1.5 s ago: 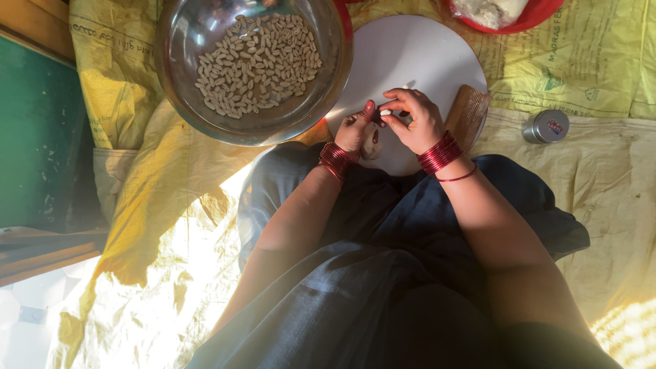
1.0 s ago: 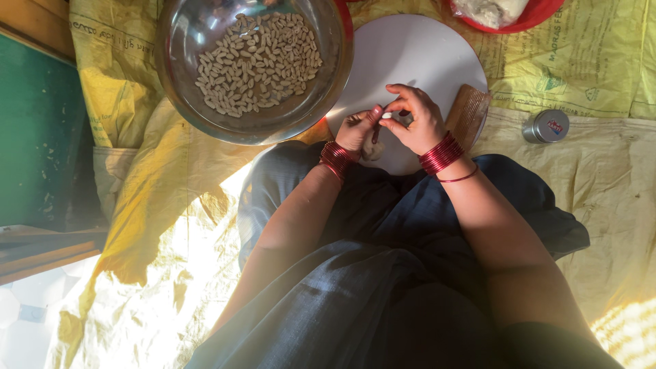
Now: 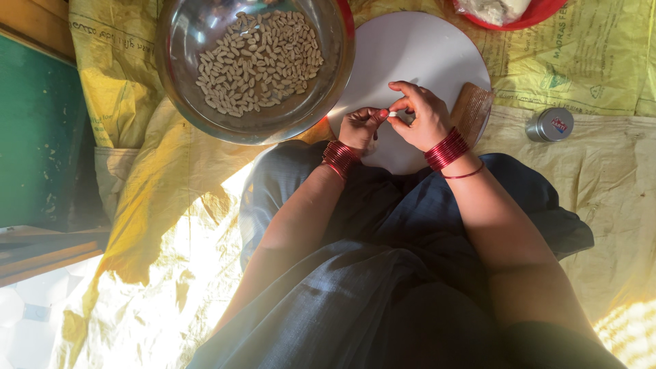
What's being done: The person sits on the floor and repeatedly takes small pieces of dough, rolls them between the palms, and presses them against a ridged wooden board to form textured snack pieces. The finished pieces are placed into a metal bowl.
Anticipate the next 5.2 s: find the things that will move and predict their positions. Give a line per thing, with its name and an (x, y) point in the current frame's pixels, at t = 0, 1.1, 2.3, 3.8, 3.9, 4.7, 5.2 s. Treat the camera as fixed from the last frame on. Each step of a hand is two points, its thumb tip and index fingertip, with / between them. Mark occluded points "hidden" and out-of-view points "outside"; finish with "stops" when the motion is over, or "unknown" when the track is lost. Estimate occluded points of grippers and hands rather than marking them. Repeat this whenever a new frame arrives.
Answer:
left hand: (385, 112)/(385, 119) (369, 103)/(376, 115) (368, 104)/(379, 109) (357, 98)/(388, 100) (357, 97)/(386, 97) (386, 118)/(387, 112) (383, 114)/(380, 104)
right hand: (390, 116)/(394, 85) (443, 76)/(446, 71) (443, 117)/(436, 110) (382, 118)/(381, 106) (384, 114)/(384, 103) (392, 114)/(392, 109) (391, 109)/(388, 108)

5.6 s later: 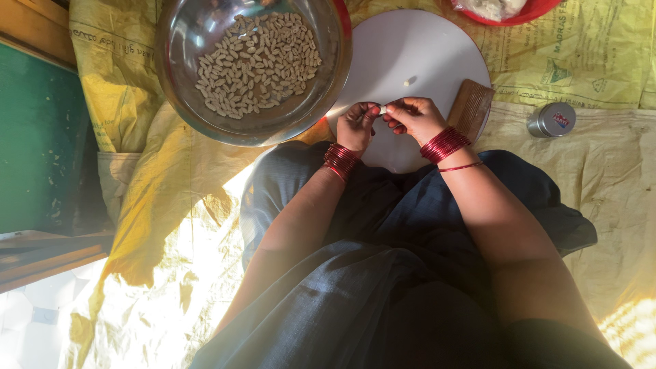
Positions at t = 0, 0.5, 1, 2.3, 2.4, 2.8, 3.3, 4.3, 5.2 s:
left hand: (377, 109)/(378, 109) (376, 109)/(379, 112) (374, 106)/(378, 116) (364, 125)/(355, 107) (366, 124)/(359, 109) (384, 126)/(384, 118) (382, 118)/(382, 112) (378, 114)/(384, 119) (381, 115)/(385, 119)
right hand: (390, 109)/(387, 110) (388, 112)/(388, 108) (386, 109)/(386, 106) (395, 105)/(394, 105) (395, 106)/(394, 105) (387, 115)/(388, 109) (390, 116)/(388, 108) (385, 121)/(384, 103) (384, 118)/(385, 83)

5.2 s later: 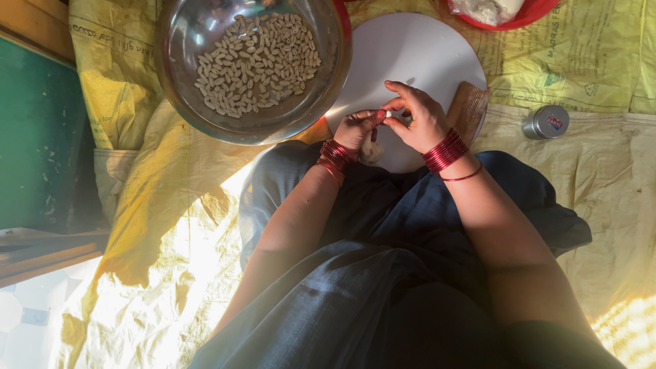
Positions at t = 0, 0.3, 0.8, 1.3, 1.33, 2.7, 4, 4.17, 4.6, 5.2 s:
lump of pale dough: (370, 150) (364, 146) (367, 145) (367, 141) (367, 141) (374, 136) (367, 143) (368, 143) (370, 144) (373, 145)
small dough pellet: (388, 114) (409, 103) hidden hidden hidden hidden hidden hidden hidden hidden
left hand: (381, 114)/(386, 118) (369, 106)/(374, 111) (371, 103)/(375, 110) (352, 95)/(371, 120) (351, 95)/(371, 120) (359, 103)/(387, 112) (380, 109)/(383, 108) (384, 115)/(384, 108) (385, 112)/(385, 106) (381, 110)/(387, 119)
right hand: (385, 118)/(387, 83) (403, 105)/(406, 84) (443, 100)/(443, 98) (426, 105)/(435, 103) (426, 105)/(434, 102) (383, 137)/(379, 128) (391, 112)/(387, 108) (392, 113)/(390, 108) (396, 109)/(397, 103) (389, 112)/(390, 105)

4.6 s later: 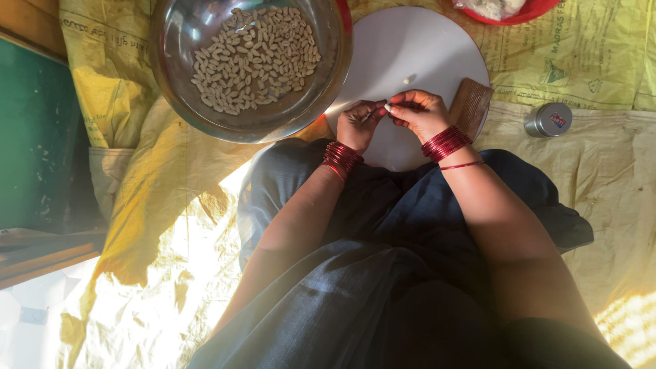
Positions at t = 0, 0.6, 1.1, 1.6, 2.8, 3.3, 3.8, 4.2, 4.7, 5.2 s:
small dough pellet: (387, 108) (385, 110) (385, 108) (385, 107) (390, 112) (389, 116) (433, 100) hidden hidden hidden
left hand: (384, 111)/(384, 105) (379, 108)/(386, 118) (377, 104)/(383, 118) (382, 112)/(383, 109) (381, 112)/(385, 120) (382, 111)/(384, 122) (365, 104)/(375, 116) (356, 96)/(378, 112) (351, 95)/(380, 112) (379, 109)/(383, 111)
right hand: (395, 108)/(395, 102) (388, 110)/(389, 104) (389, 110)/(388, 103) (389, 108)/(387, 103) (385, 116)/(389, 106) (383, 120)/(390, 108) (432, 99)/(434, 98) (429, 111)/(425, 102) (418, 115)/(408, 113) (388, 116)/(386, 106)

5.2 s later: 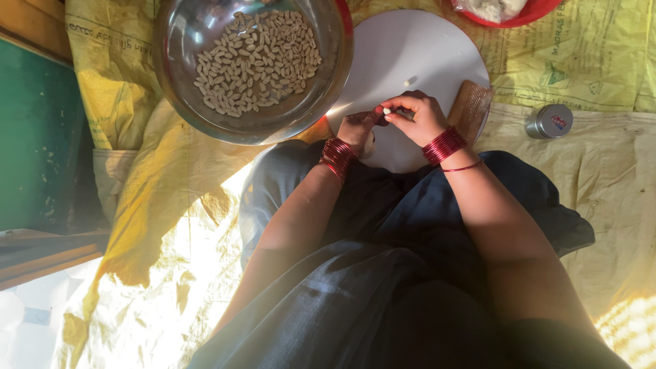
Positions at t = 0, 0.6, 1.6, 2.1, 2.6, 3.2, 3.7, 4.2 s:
small dough pellet: (386, 111) (387, 114) (375, 104) (364, 102) (383, 111) stops
left hand: (380, 109)/(384, 111) (382, 108)/(385, 118) (367, 101)/(378, 105) (358, 97)/(365, 102) (376, 105)/(382, 113) (379, 109)/(376, 103) (384, 114)/(385, 107) (380, 113)/(385, 109)
right hand: (389, 117)/(387, 107) (384, 119)/(391, 109) (380, 132)/(384, 127) (373, 141)/(369, 138) (382, 117)/(391, 102) (387, 109)/(390, 103) (393, 107)/(392, 103) (388, 109)/(390, 104)

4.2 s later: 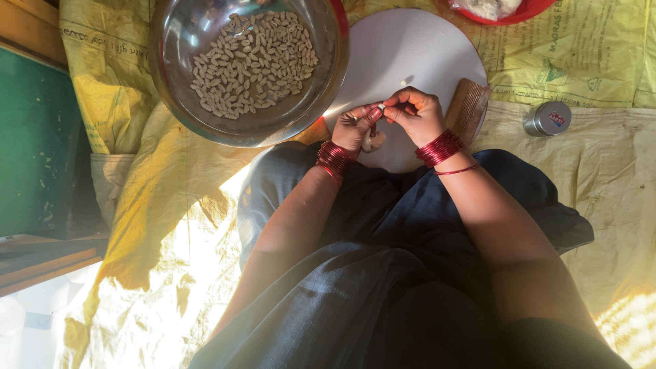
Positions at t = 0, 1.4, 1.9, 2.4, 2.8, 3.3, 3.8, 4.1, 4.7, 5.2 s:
small dough pellet: (381, 107) hidden (410, 78) stops
left hand: (377, 113)/(382, 108) (363, 95)/(382, 112) (346, 93)/(383, 109) (338, 96)/(362, 92) (356, 99)/(381, 102) (356, 95)/(378, 97) (361, 97)/(381, 103) (367, 98)/(381, 98) (377, 107)/(380, 99) (383, 116)/(387, 111)
right hand: (385, 109)/(388, 103) (414, 108)/(409, 104) (396, 124)/(394, 117) (370, 128)/(368, 108) (380, 128)/(376, 120) (380, 111)/(377, 105) (391, 100)/(390, 96) (400, 101)/(394, 98) (385, 106)/(387, 99) (390, 109)/(385, 99)

